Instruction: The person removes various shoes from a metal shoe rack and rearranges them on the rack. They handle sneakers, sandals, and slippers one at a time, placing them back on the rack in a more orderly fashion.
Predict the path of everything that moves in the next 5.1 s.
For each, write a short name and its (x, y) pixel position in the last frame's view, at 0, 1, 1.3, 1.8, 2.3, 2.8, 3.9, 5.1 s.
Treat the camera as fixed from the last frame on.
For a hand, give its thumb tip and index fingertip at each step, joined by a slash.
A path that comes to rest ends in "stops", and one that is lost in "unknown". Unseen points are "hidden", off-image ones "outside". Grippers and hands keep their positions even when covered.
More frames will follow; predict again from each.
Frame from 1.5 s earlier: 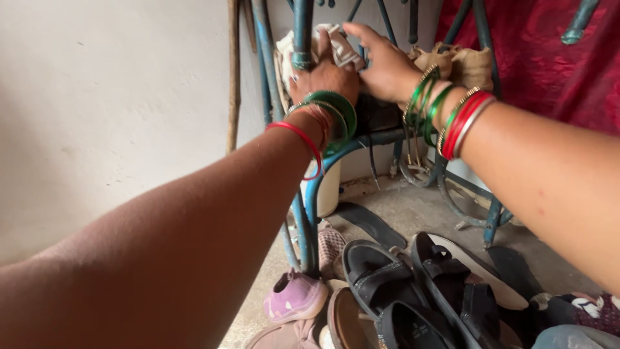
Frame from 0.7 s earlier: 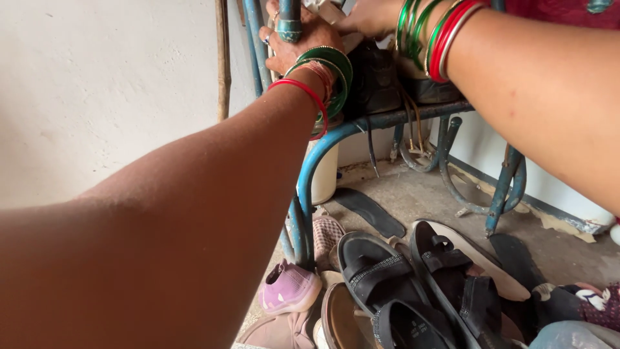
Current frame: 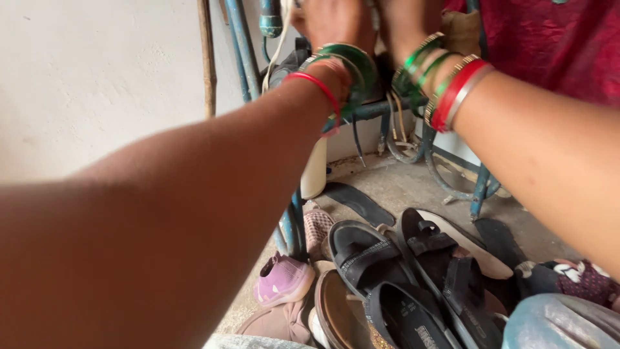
pair of white sneakers: (373, 15) (493, 77) (504, 136) (502, 260) (497, 256) stops
black strap sandal: (387, 286) (387, 286) (387, 286) (387, 286) (419, 330) (393, 295) (356, 183) (303, 6)
black strap sandal: (450, 276) (450, 276) (450, 276) (450, 276) (425, 250) (426, 243) hidden outside
left hand: (348, 5)/outside (578, 94)/(564, 61) (559, 147)/(530, 126) (486, 211)/(468, 187) (401, 242)/(356, 208) (386, 287)/(345, 292) (321, 111)/(334, 124) (344, 7)/outside
right hand: outside (576, 67)/(592, 45) (555, 133)/(568, 113) (474, 195)/(466, 199) (403, 230)/(422, 207) (401, 255)/(467, 236) (406, 108)/(385, 124) outside/(389, 11)

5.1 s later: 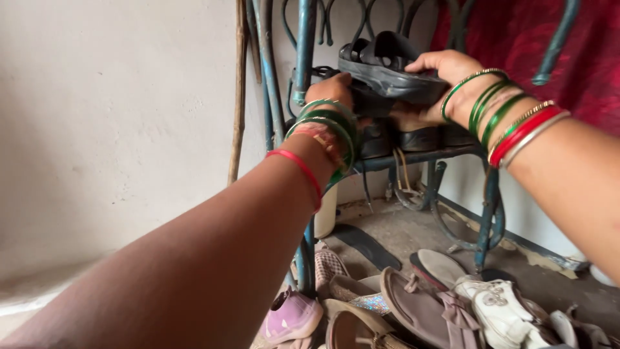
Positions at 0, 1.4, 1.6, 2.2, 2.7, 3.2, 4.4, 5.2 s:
black strap sandal: (334, 89) (321, 97) (318, 96) (317, 104) (314, 108) (308, 113) hidden hidden
black strap sandal: (392, 73) (357, 87) (357, 85) (336, 87) (339, 85) (345, 88) hidden hidden
purple slip-on shoe: (291, 317) (291, 317) (291, 317) (291, 317) (291, 317) (291, 317) (291, 317) (290, 292)
left hand: (365, 83)/(363, 75) (336, 95)/(307, 87) (328, 94)/(297, 90) (320, 105)/(300, 99) (324, 129)/(287, 93) (343, 152)/(300, 117) (340, 262)/(318, 250) (356, 271)/(359, 265)
right hand: (409, 70)/(402, 84) (377, 78)/(374, 88) (368, 68)/(375, 77) (340, 110)/(342, 86) (341, 102)/(344, 84) (360, 108)/(363, 77) (365, 274)/(357, 263) (375, 269)/(363, 263)

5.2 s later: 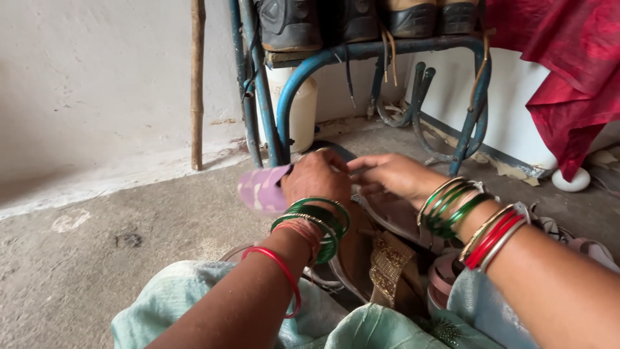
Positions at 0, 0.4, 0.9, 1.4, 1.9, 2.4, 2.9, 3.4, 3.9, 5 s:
pair of white sneakers: (475, 194) (475, 194) (489, 218) (496, 222) (501, 212) (538, 174) (539, 55) outside outside outside
purple slip-on shoe: (269, 189) (364, 142) (394, 196) stops
left hand: (340, 174)/(344, 170) (419, 159)/(419, 148) (475, 204)/(469, 189) (485, 209)/(491, 191) (490, 232)/(497, 218) (514, 183)/(501, 156) (488, 45)/(499, 42) outside outside outside
right hand: (361, 177)/(348, 173) (417, 153)/(402, 158) (476, 215)/(476, 192) (485, 224)/(498, 223) (505, 231)/(507, 238) (549, 166)/(528, 151) (535, 74)/(521, 21) outside outside outside

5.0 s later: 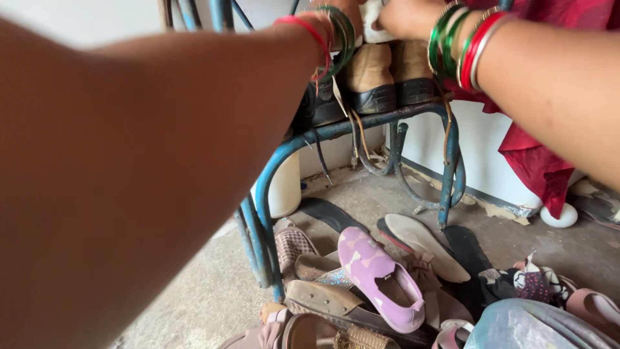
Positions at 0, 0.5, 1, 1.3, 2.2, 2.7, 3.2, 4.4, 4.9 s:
pair of white sneakers: (376, 21) (350, 19) (350, 19) (350, 19) (350, 19) hidden hidden hidden hidden
left hand: (352, 28)/(356, 13) (349, 82)/(343, 43) (349, 176)/(339, 133) (354, 199)/(341, 150) (332, 201)/(298, 177) (348, 333)/(338, 247) outside/(334, 252) outside/(329, 287) (365, 333)/(351, 282)
right hand: (370, 21)/(379, 13) (371, 60)/(358, 39) (361, 160)/(341, 129) (359, 179)/(347, 146) (339, 206)/(318, 192) (353, 327)/(343, 234) (359, 322)/(342, 241) (359, 317)/(346, 237) (362, 312)/(352, 233)

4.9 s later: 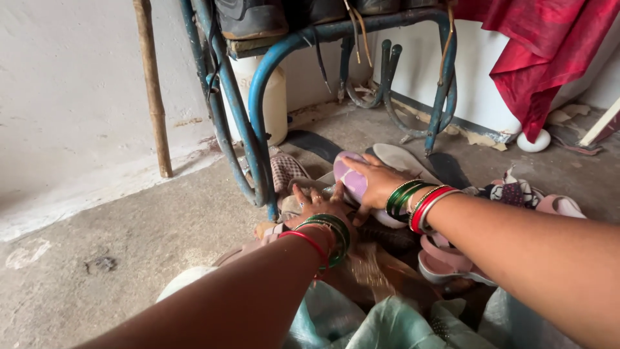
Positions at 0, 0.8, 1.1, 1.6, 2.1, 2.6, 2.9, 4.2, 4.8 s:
gold-strap brown sandal: (373, 273) (373, 273) (373, 273) (373, 273) (373, 273) (373, 273) (373, 273) (373, 273) (388, 266)
gold-strap brown sandal: (385, 238) (385, 238) (385, 238) (385, 238) (385, 238) (385, 238) (385, 238) (385, 238) (323, 232)
left hand: (364, 238)/(348, 199) (354, 251)/(342, 177) (383, 212)/(344, 160) (398, 196)/(354, 154) (395, 197)/(364, 169) (400, 201)/(368, 175) (387, 201)/(359, 170) (326, 256)/(283, 273) (331, 289)/(322, 293)
right hand: (359, 225)/(347, 156) (358, 222)/(355, 157) (363, 197)/(346, 150) (382, 186)/(348, 148) (380, 176)/(361, 142) (378, 174)/(361, 143) (371, 173)/(357, 139) (413, 199)/(390, 160) (376, 241)/(362, 226)

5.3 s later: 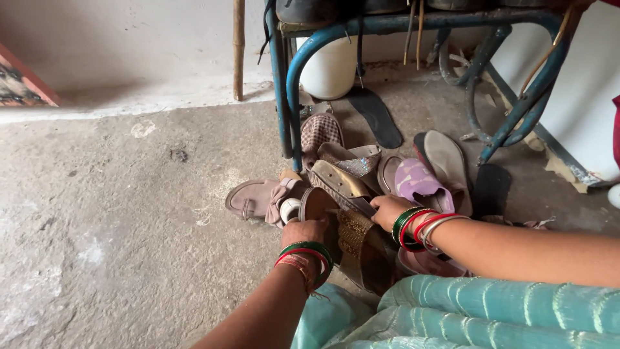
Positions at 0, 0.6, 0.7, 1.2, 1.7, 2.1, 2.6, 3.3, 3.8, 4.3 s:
gold-strap brown sandal: (349, 239) (343, 240) (345, 238) (321, 196) (314, 192) (368, 183) (403, 173) (420, 126) (404, 101) (373, 95)
gold-strap brown sandal: (344, 190) (345, 188) (347, 185) (385, 148) (454, 101) (496, 123) (480, 48) outside outside (450, 18)
left hand: (326, 216)/(309, 229) (315, 235)/(298, 238) (316, 230)/(304, 235) (282, 136)/(286, 151) (297, 107)/(322, 143) (367, 80)/(395, 127) (384, 58)/(385, 78) (355, 9)/(364, 3) outside/(356, 5) outside/(342, 39)
right hand: (372, 219)/(372, 210) (370, 219)/(373, 198) (371, 215)/(374, 198) (420, 173)/(417, 153) (549, 106)/(534, 74) (554, 88)/(521, 80) (491, 91)/(494, 48) (558, 15)/(446, 33) (470, 2)/outside (461, 52)/(453, 17)

